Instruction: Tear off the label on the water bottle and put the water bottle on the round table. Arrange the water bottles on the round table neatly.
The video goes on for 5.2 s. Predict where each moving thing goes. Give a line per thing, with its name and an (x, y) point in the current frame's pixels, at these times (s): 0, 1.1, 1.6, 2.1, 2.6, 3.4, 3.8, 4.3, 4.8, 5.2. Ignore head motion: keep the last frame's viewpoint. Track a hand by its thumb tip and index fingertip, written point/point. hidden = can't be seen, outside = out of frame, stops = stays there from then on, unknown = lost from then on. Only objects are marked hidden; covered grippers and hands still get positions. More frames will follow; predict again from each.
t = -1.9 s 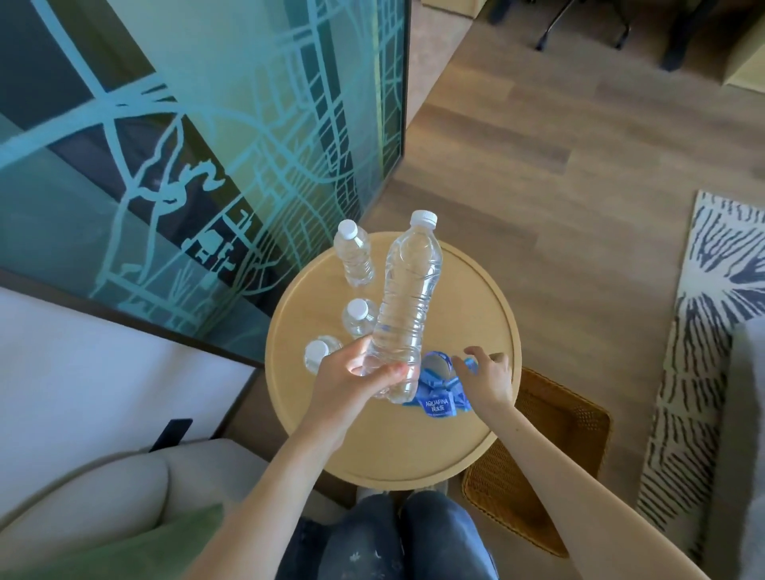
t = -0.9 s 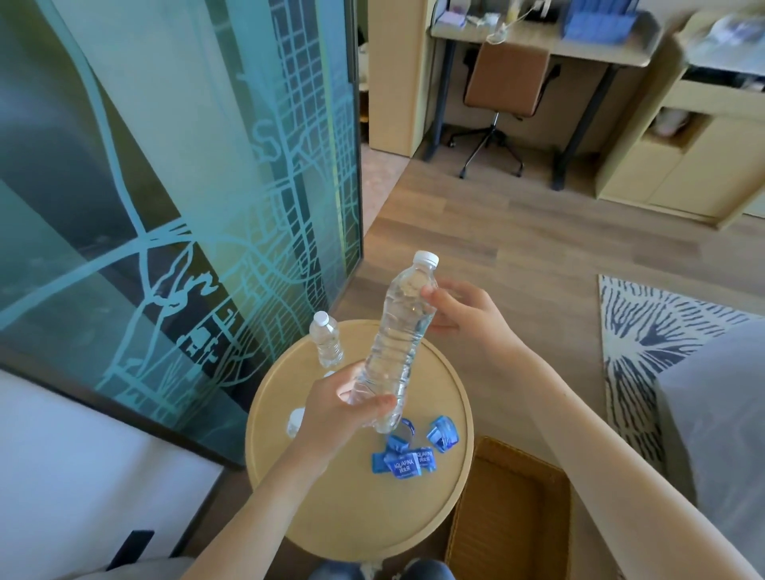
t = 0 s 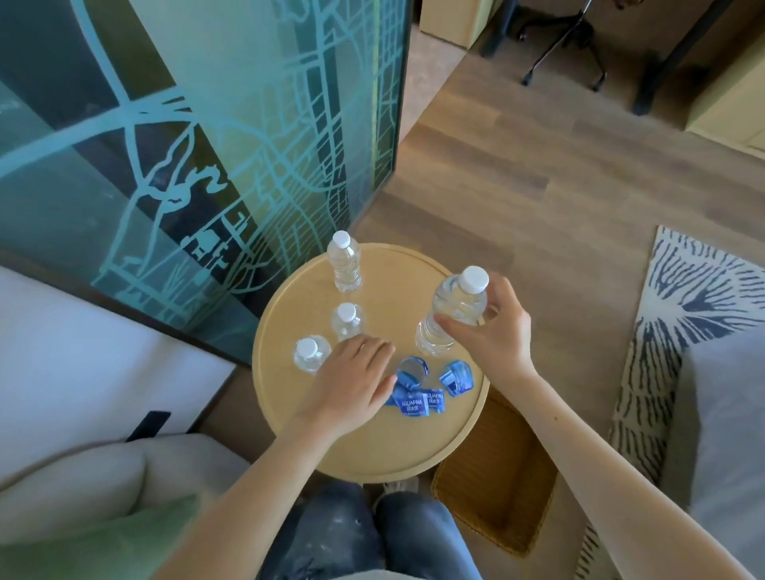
clear water bottle with white cap: (349, 322) (349, 322) (349, 322) (349, 322) (349, 322) (349, 322) (349, 322) (360, 330) (398, 292) (431, 227)
clear water bottle with white cap: (311, 353) (311, 353) (311, 353) (311, 353) (311, 353) (311, 353) (315, 355) (308, 352) (341, 275) (389, 188)
left hand: (392, 372)/(385, 347) (397, 382)/(388, 362) (397, 371)/(383, 349) (373, 447)/(357, 410) (337, 443)/(322, 413) (308, 376)/(297, 314) (322, 377)/(320, 333) (316, 368)/(309, 333) (350, 299)/(350, 253) (391, 206)/(402, 169)
right hand: (436, 317)/(467, 279) (437, 325)/(465, 301) (472, 325)/(484, 302) (447, 428)/(453, 400) (430, 423)/(434, 399) (330, 349)/(373, 302) (333, 342)/(355, 299) (347, 345)/(368, 312) (382, 302)/(411, 268) (414, 235)/(442, 214)

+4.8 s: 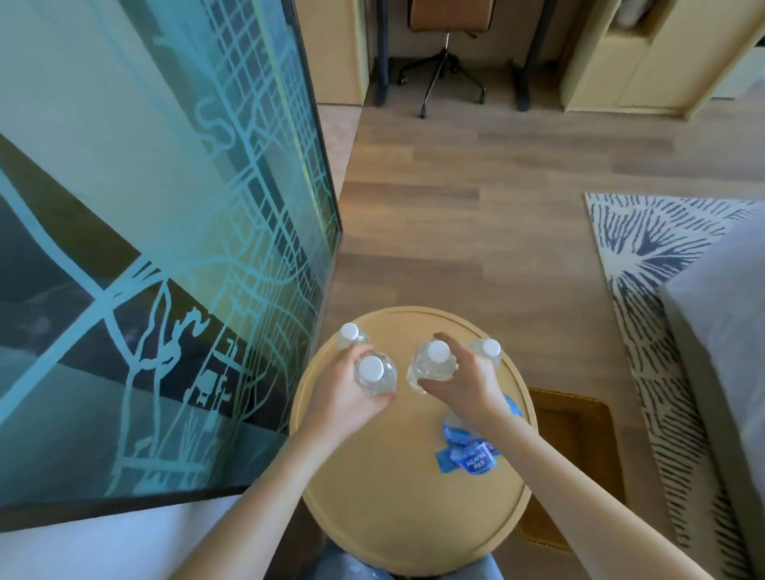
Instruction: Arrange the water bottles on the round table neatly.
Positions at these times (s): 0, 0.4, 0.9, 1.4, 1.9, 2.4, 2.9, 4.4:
clear water bottle with white cap: (432, 365) (439, 296) (419, 303) (417, 312) stops
clear water bottle with white cap: (374, 373) (389, 278) (378, 294) (384, 303) (389, 308) stops
left hand: (395, 395)/(375, 349) (397, 293)/(392, 255) (379, 308)/(383, 277) (384, 318)/(383, 287) (390, 326)/(387, 291) (353, 301)/(350, 290) (373, 420)/(370, 386) (372, 355)/(348, 316)
right hand: (421, 381)/(432, 337) (425, 308)/(441, 279) (405, 307)/(418, 288) (400, 316)/(419, 294) (403, 321)/(418, 292) (412, 316)/(421, 299) (395, 420)/(407, 396) (460, 363)/(496, 338)

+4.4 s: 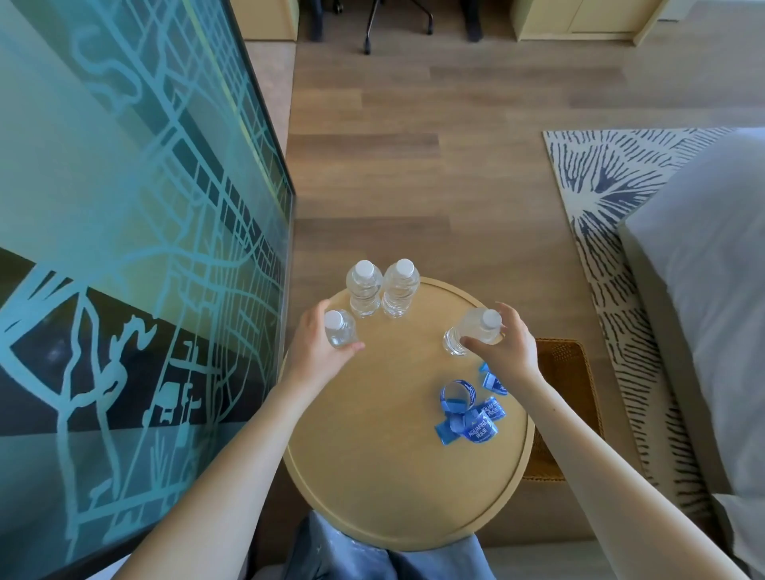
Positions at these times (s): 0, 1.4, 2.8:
clear water bottle with white cap: (473, 331) (407, 325) (400, 317)
clear water bottle with white cap: (339, 329) (357, 324) (365, 324)
left hand: (363, 344)/(327, 302) (365, 337)/(353, 312) (380, 331)/(360, 301)
right hand: (460, 339)/(493, 306) (397, 334)/(414, 303) (389, 332)/(405, 299)

